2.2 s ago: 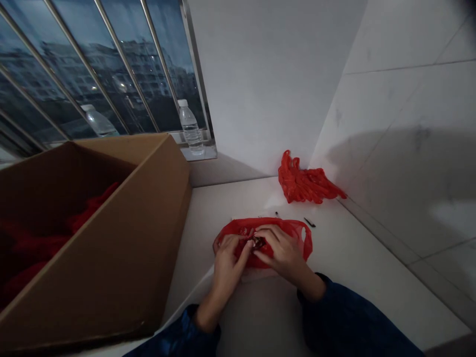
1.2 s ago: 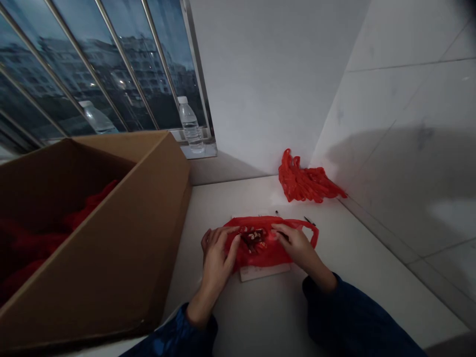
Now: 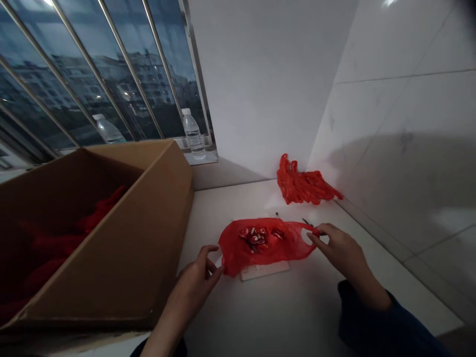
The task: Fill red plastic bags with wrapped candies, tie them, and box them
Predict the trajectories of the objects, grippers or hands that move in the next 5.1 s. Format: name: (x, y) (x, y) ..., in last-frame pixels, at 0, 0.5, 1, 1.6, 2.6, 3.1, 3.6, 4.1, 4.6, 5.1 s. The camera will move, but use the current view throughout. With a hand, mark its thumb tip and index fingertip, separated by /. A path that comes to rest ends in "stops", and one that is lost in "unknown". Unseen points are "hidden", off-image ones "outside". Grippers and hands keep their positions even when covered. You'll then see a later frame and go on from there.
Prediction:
red plastic bag: (260, 244) (260, 234) (257, 248) (254, 238) (251, 243) (251, 244) (246, 237) (245, 240) (242, 241) (264, 238)
left hand: (222, 266)/(219, 253) (220, 217)/(217, 218) (261, 205)/(264, 206) (253, 210)/(253, 220) (244, 204)/(249, 203) (243, 206)/(249, 199) (224, 199)/(221, 192) (223, 198)/(222, 190) (238, 206)/(236, 190) unknown
right hand: (309, 232)/(315, 238) (300, 193)/(297, 190) (248, 210)/(244, 195) (268, 185)/(257, 193) (261, 208)/(256, 205) (262, 207)/(262, 210) (275, 223)/(273, 217) (276, 224)/(267, 215) (240, 236)/(238, 219) (248, 206)/(258, 215)

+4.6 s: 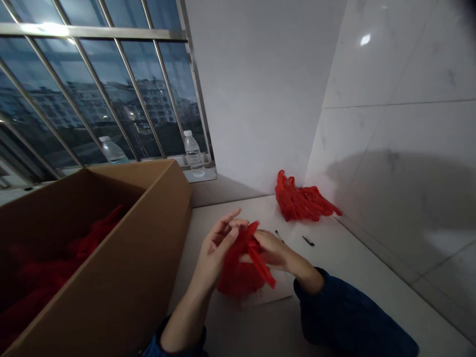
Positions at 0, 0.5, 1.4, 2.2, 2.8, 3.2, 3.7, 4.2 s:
red plastic bag: (242, 266) (266, 263) (262, 278) (262, 269) (262, 274) (255, 272) (254, 278) (255, 277)
right hand: (240, 260)/(238, 241) (249, 228)/(258, 237) (247, 231)/(257, 241) (254, 278)/(249, 250) (259, 286)/(262, 241) (277, 263)/(264, 243) (255, 275)/(249, 250) (251, 279)/(249, 255)

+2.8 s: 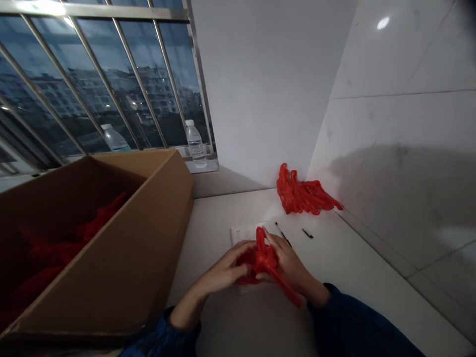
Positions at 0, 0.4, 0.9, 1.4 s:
left hand: (253, 269)/(263, 246) (245, 230)/(241, 238) (247, 263)/(250, 246) (248, 265)/(249, 249)
right hand: (256, 274)/(261, 231) (274, 252)/(262, 233) (252, 264)/(248, 240) (249, 267)/(247, 245)

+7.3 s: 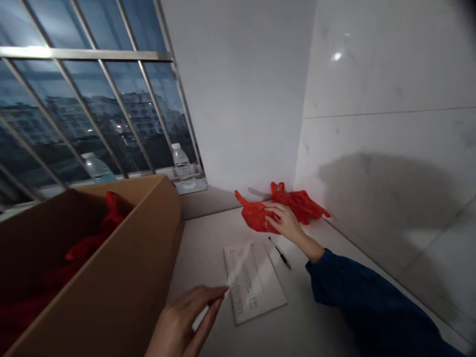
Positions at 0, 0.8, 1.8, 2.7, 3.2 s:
red plastic bag: (258, 216) (241, 281) (245, 290) (247, 276) (241, 284)
left hand: (220, 302)/(232, 291) (236, 284)/(240, 283) (228, 287)/(231, 286) (222, 290)/(223, 278) (219, 310)/(225, 316)
right hand: (267, 218)/(263, 213) (252, 281)/(251, 283) (264, 289)/(262, 285) (285, 257)/(291, 245) (256, 294)/(256, 297)

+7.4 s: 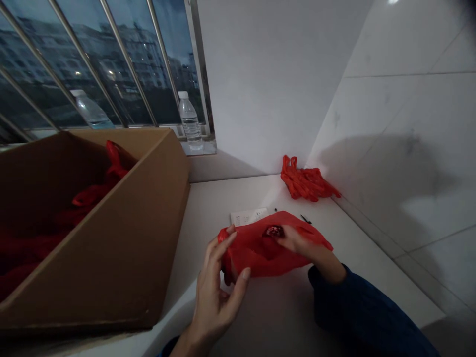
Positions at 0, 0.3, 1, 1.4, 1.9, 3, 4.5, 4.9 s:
red plastic bag: (266, 248) (269, 246) (278, 243) (278, 243) (278, 243) (278, 243) (274, 251) (272, 248)
red and white candy packet: hidden (318, 263) (250, 247) (255, 256) (259, 257) (254, 247) hidden hidden
left hand: (242, 268)/(233, 235) (247, 269)/(239, 236) (241, 252)/(244, 257) (243, 254)/(241, 267) (241, 251)/(239, 269) (244, 258)/(240, 276) (237, 269)/(237, 247) unknown

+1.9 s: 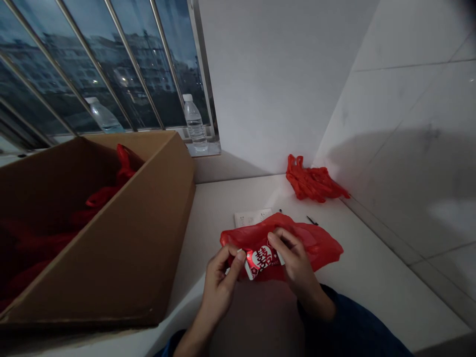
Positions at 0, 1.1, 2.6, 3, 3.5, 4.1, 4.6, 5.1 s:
red plastic bag: (281, 245) (281, 245) (276, 254) (275, 250) (273, 247) (275, 242) stops
red and white candy packet: (262, 259) (256, 249) hidden hidden hidden hidden hidden hidden
small red wrapped candy: hidden hidden hidden hidden (272, 242) (258, 261) (259, 254) (258, 259)
left hand: (243, 253)/(241, 271) (246, 260)/(242, 278) (239, 271)/(239, 249) unknown

